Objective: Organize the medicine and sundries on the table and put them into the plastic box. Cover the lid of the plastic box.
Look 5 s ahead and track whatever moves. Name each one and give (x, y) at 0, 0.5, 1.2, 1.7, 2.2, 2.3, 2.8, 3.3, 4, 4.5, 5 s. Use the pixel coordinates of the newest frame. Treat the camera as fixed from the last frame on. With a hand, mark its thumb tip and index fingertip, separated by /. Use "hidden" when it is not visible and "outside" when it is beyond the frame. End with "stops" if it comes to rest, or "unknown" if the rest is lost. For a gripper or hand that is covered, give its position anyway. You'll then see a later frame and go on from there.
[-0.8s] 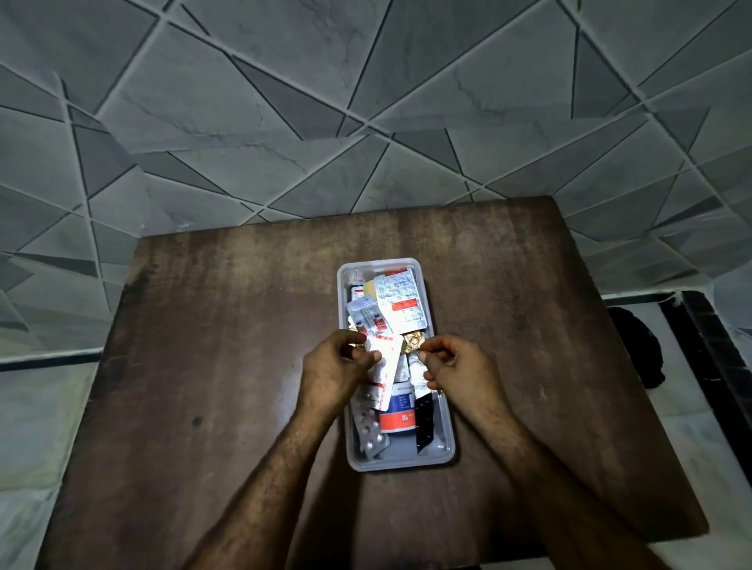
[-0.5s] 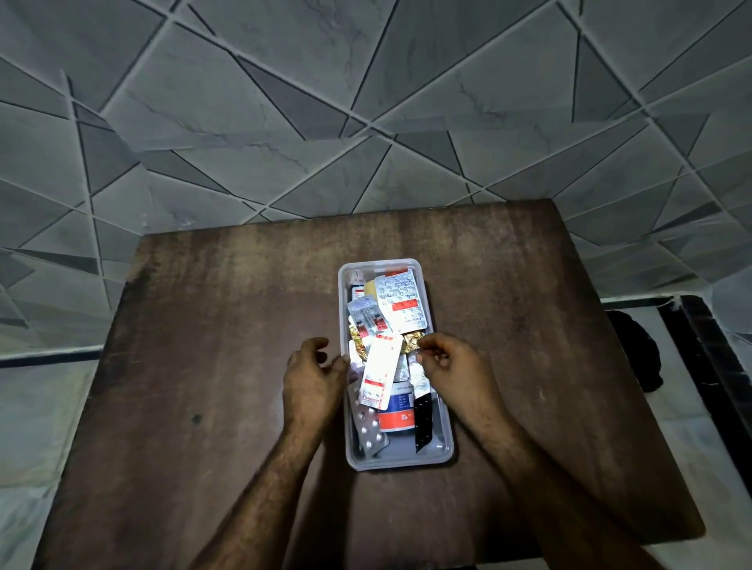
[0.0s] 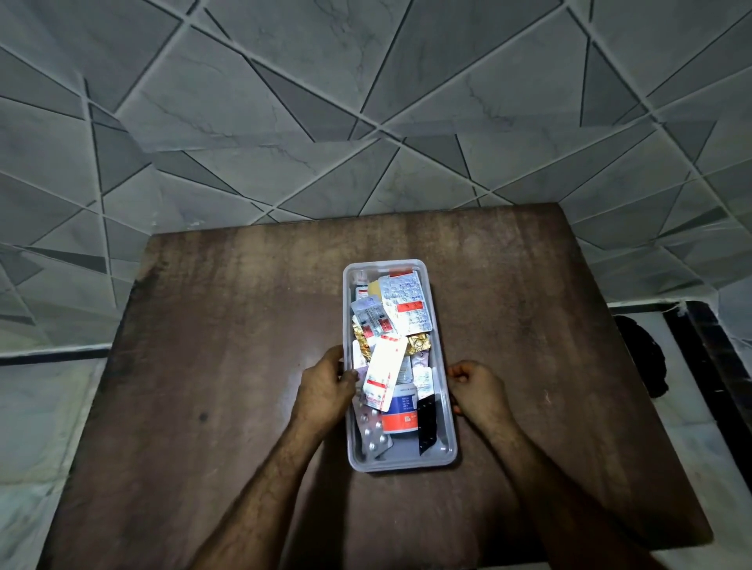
clear plastic medicine box: (398, 365) (346, 344) (376, 360) (392, 360) stops
blue-grey plastic lid: hidden (410, 372) (469, 329) (424, 306) (398, 342) (396, 346) (391, 352) stops
left hand: (363, 365)/(352, 349) (314, 350)/(307, 335) (342, 360)/(334, 342) (355, 357)/(342, 338) (365, 332)/(361, 328) (362, 336)/(355, 335) (352, 343)/(344, 342) (348, 353)/(347, 352) (357, 396)/(347, 394) (355, 400)/(345, 399) (354, 400)/(346, 400)
right hand: (443, 379)/(442, 385) (439, 372)/(444, 380) (491, 304)/(499, 295) (421, 313)/(428, 287) (365, 352)/(368, 323) (393, 336)/(395, 314) (425, 343)/(430, 327) (424, 351)/(431, 346) (427, 383)/(441, 373) (433, 445)/(446, 415) (434, 441)/(446, 418)

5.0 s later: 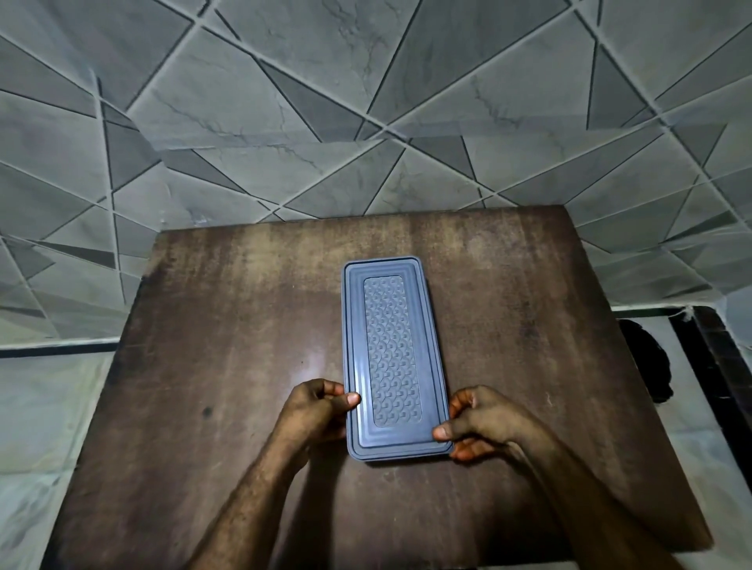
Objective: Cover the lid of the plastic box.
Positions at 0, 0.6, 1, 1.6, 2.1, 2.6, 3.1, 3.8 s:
left hand: (356, 398)/(348, 398) (356, 376)/(354, 381) (353, 349)/(354, 351) (349, 294)/(346, 300) (347, 294)/(349, 296) (354, 261)/(349, 273) (349, 288)/(348, 294) (356, 359)/(350, 361)
right hand: (434, 440)/(447, 417) (429, 380)/(445, 385) (423, 352)/(438, 358) (418, 293)/(429, 301) (417, 294)/(425, 300) (410, 253)/(423, 268) (414, 284)/(420, 288) (423, 346)/(433, 351)

